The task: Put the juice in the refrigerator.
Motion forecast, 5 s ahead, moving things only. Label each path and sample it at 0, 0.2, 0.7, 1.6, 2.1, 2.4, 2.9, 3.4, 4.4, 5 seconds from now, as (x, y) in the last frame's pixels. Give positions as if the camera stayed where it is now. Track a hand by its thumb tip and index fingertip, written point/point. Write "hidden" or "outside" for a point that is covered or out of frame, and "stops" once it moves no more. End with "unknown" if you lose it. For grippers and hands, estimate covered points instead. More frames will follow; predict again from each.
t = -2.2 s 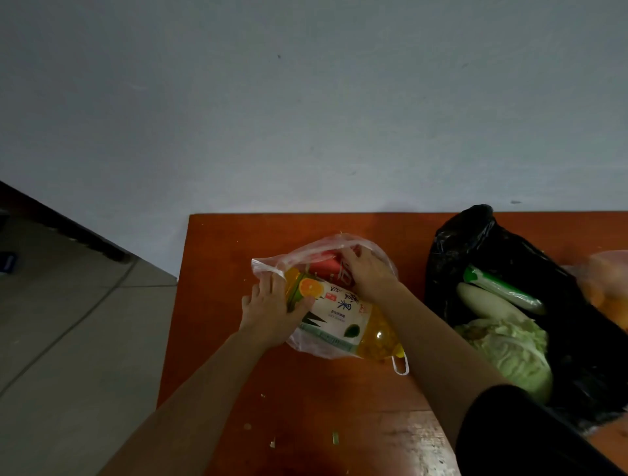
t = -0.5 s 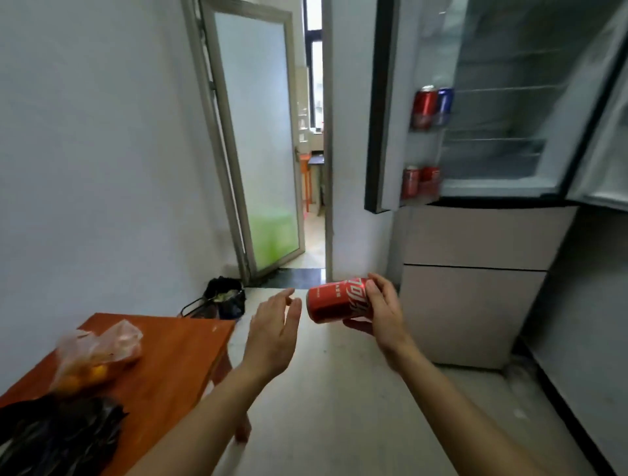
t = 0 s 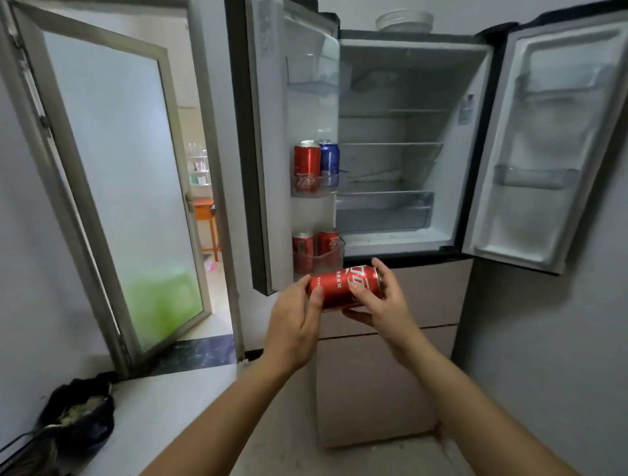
red cola can: (344, 288) (357, 213) (367, 53) (298, 71) stops
left hand: (324, 292)/(320, 277) (333, 209)/(328, 203) (304, 111)/(279, 75) (281, 109)/(263, 69) (277, 122)/(257, 104) (252, 248)/(227, 237) outside unknown
right hand: (351, 284)/(369, 259) (363, 201)/(384, 187) (377, 57)/(401, 43) (306, 76)/(282, 50) (332, 76)/(329, 59) (288, 222)/(293, 193) (68, 451)/(51, 398) unknown

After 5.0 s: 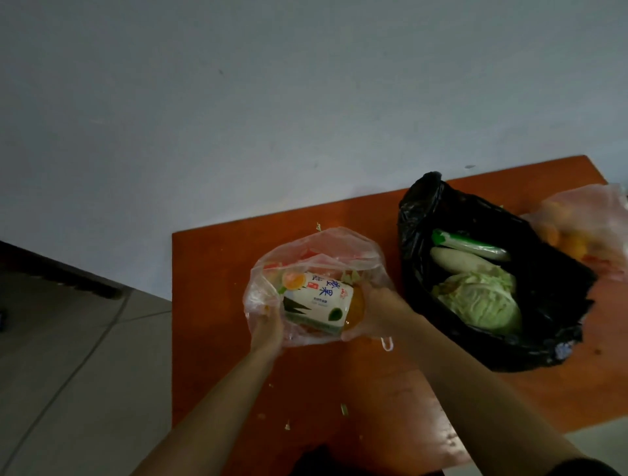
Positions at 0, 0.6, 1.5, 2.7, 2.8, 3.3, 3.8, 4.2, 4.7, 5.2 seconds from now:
orange juice bottle: (319, 301) (355, 332) hidden hidden hidden hidden hidden hidden hidden hidden
right hand: (339, 339)/(351, 284) (372, 376)/(402, 344) unknown

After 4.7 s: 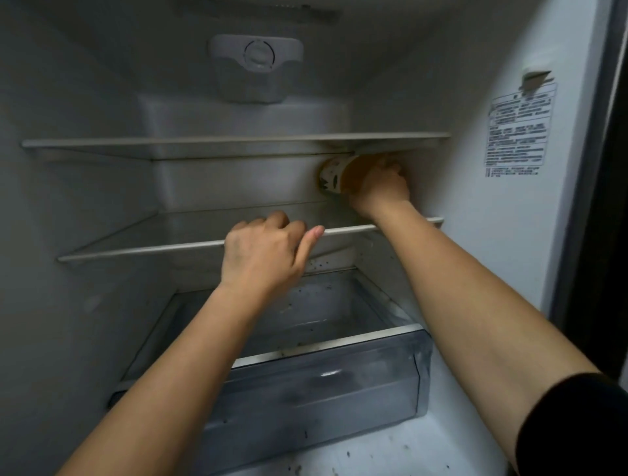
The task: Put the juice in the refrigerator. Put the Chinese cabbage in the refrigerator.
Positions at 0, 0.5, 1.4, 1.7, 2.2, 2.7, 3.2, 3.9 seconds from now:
left hand: (318, 228)/(296, 237) (303, 245)/(284, 230) unknown
right hand: (344, 188)/(387, 157) (369, 209)/(395, 193) unknown

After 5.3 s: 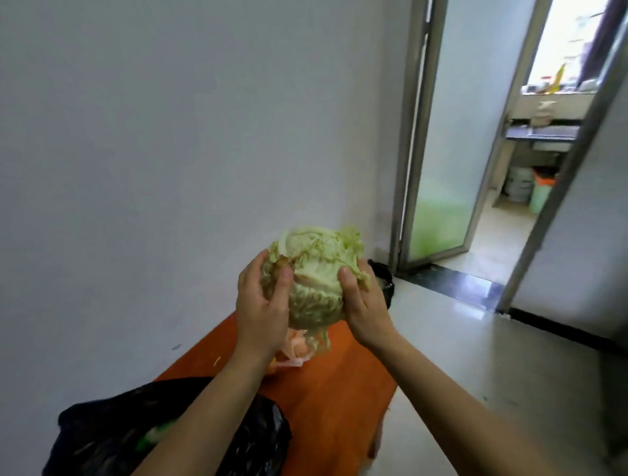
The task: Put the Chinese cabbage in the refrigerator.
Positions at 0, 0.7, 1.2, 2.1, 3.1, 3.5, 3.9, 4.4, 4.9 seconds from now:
Chinese cabbage: (314, 277) outside outside outside outside outside outside stops
left hand: (287, 264)/(270, 247) outside outside outside outside outside outside outside outside
right hand: (340, 264)/(333, 256) outside unknown

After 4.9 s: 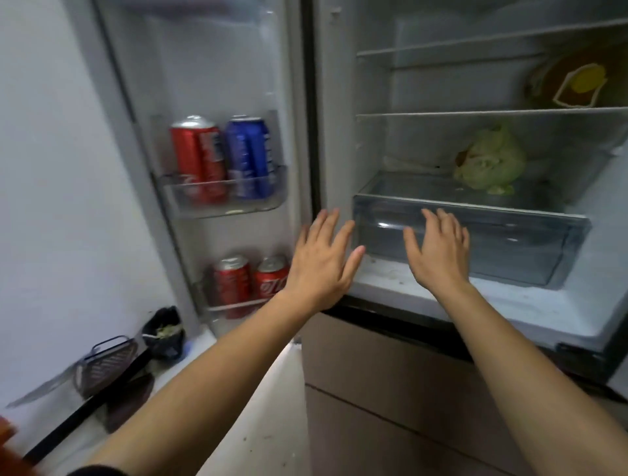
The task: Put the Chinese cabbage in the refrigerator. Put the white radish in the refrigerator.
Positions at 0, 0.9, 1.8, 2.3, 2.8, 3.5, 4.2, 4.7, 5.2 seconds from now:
white radish: hidden hidden outside outside outside outside outside outside (212, 464)
left hand: (359, 248)/(347, 223) outside outside outside outside outside outside outside (191, 339)/(204, 349)
right hand: (410, 229)/(428, 211) outside outside outside outside outside outside outside outside

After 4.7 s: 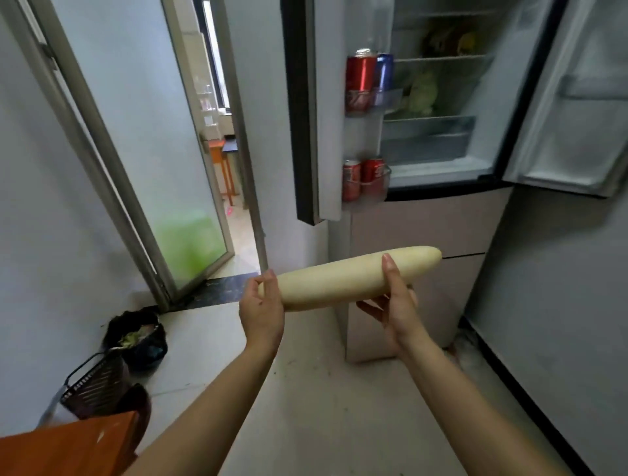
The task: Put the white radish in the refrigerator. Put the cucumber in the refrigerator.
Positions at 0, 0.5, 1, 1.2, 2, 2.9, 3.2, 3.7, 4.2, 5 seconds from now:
white radish: (351, 278) (479, 183) (488, 133) (471, 121) (402, 96) (387, 102) (387, 102) (387, 102) hidden hidden
left hand: (267, 272)/(274, 278) (414, 171)/(415, 178) (436, 118)/(428, 125) (425, 107)/(419, 113) (382, 117)/(371, 127) (386, 116)/(371, 128) (394, 129)/(379, 128) (411, 156)/(398, 146) (329, 266)/(296, 248) outside
right hand: (384, 261)/(384, 262) (521, 166)/(500, 182) (535, 122)/(513, 134) (503, 113)/(494, 122) (408, 95)/(414, 93) (408, 107)/(413, 108) (424, 127)/(426, 119) (411, 144)/(412, 131) (350, 207)/(353, 171) outside

